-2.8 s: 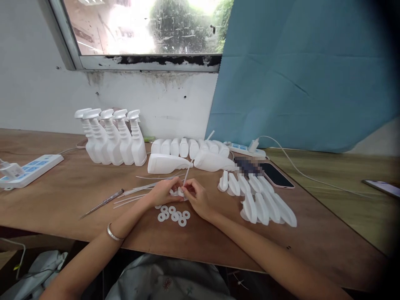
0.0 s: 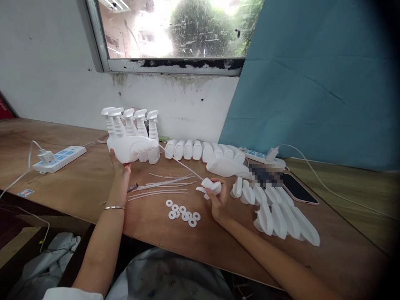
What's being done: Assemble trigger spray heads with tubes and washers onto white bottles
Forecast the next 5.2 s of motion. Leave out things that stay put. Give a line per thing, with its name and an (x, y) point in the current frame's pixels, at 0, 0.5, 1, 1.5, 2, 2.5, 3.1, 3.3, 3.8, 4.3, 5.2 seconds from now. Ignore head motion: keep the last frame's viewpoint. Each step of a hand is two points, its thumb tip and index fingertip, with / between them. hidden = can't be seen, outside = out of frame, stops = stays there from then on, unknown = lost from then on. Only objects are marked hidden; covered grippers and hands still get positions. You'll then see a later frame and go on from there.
white trigger spray head with tube: (211, 187) (207, 185) (206, 188) (205, 191) (204, 195) (205, 196) (205, 197) (203, 196) (203, 199) (203, 200) (205, 201)
white plastic bottle: (130, 148) (160, 159) (169, 163) (170, 163) stops
left hand: (111, 149)/(117, 148) (143, 149)/(143, 150) (153, 152)/(153, 153) (154, 152)/(155, 152) stops
right hand: (208, 187)/(213, 182) (204, 186)/(210, 180) (200, 189)/(204, 183) (202, 186)/(206, 181) (196, 194)/(201, 185) (202, 185)/(203, 183) (202, 185)/(203, 184) (195, 193)/(202, 188) (197, 189)/(199, 188) (200, 185)/(199, 191) (201, 186)/(200, 191)

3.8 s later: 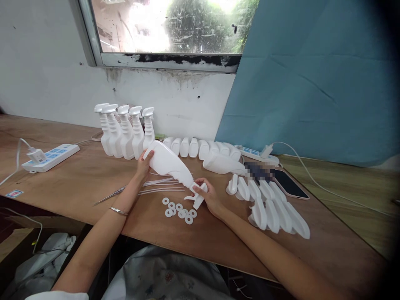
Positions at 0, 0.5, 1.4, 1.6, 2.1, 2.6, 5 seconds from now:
white trigger spray head with tube: (199, 196) (199, 197) (201, 198) (202, 198) (199, 185) (202, 184) (76, 121)
white plastic bottle: (168, 163) (168, 162) (168, 162) (169, 162) (163, 157) (164, 158) (96, 158)
left hand: (152, 151)/(152, 149) (153, 152)/(152, 150) (153, 152)/(153, 149) (152, 153)/(151, 148) (148, 148)/(147, 146) (148, 149)/(147, 149) (102, 170)/(96, 177)
right hand: (194, 186)/(195, 186) (197, 182)/(196, 188) (197, 183)/(196, 188) (199, 182)/(197, 188) (204, 182)/(200, 173) (199, 184)/(192, 195) (191, 188)/(192, 202)

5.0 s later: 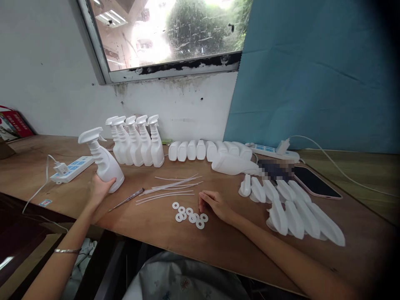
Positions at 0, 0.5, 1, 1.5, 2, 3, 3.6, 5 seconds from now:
white trigger spray head: (245, 186) (245, 186) (245, 186) (247, 183) (203, 190) (204, 194) (202, 192) (207, 187)
white ring washer: (176, 205) (176, 205) (176, 205) (176, 205) (177, 204) (201, 191) hidden (209, 185)
right hand: (200, 192)/(202, 206) (200, 192)/(201, 206) (222, 187)/(215, 179) (235, 190)/(228, 186) (210, 193)/(203, 186) (202, 195)/(206, 194) (200, 197)/(205, 198) (206, 190)/(211, 183)

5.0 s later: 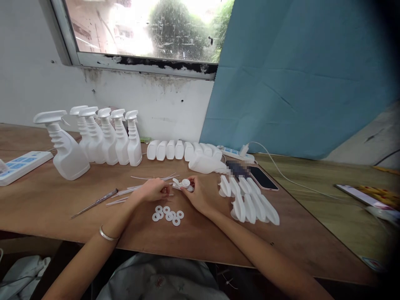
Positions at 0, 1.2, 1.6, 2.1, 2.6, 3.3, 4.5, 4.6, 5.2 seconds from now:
white trigger spray head: (184, 185) (179, 191) (178, 192) (178, 192) (178, 192) (179, 192) (176, 192) (177, 192) (184, 183)
white ring washer: (186, 182) (181, 188) (180, 189) (180, 190) (180, 190) hidden hidden hidden hidden
thin white dip tube: (147, 188) (165, 162) (176, 165) (179, 165) (177, 165) (181, 165) (184, 163) (185, 163) (176, 157)
white plastic bottle: (152, 150) (152, 150) (152, 150) (152, 150) (152, 150) (152, 150) (154, 148) (154, 148) (132, 146)
left hand: (167, 195)/(167, 195) (182, 181)/(176, 180) (183, 183)/(177, 183) (182, 184)/(179, 182) (182, 183)/(180, 181) (183, 185)/(181, 184) (154, 157)/(152, 147) (155, 156)/(150, 148) (127, 139)/(121, 133)
right hand: (183, 187)/(188, 181) (178, 193)/(180, 185) (177, 195)/(181, 187) (176, 195)/(180, 188) (176, 195)/(180, 188) (176, 195)/(180, 189) (176, 196)/(178, 186) (176, 196)/(178, 186) (184, 184)/(187, 179)

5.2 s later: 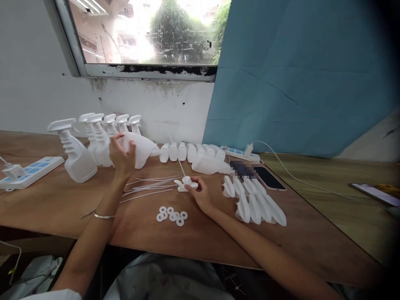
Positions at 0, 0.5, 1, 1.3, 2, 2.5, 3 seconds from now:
white trigger spray head: (186, 184) (196, 178) (197, 179) (197, 178) (193, 181) (195, 185) (194, 187)
thin white dip tube: (178, 159) (178, 152) (175, 155) (175, 157) (181, 173) hidden hidden
white plastic bottle: (136, 149) (118, 147) (118, 150) (117, 150) (140, 160) (156, 168) (156, 169)
left hand: (131, 143)/(125, 137) (91, 150)/(92, 150) (90, 150)/(89, 150) (89, 150)/(88, 150) (119, 150)/(118, 150) (139, 155)/(137, 155) (141, 156)/(139, 158)
right hand: (187, 185)/(189, 181) (194, 180)/(197, 176) (195, 180)/(197, 176) (196, 180)/(198, 176) (191, 183)/(194, 178) (190, 186)/(191, 181) (187, 189)/(194, 182)

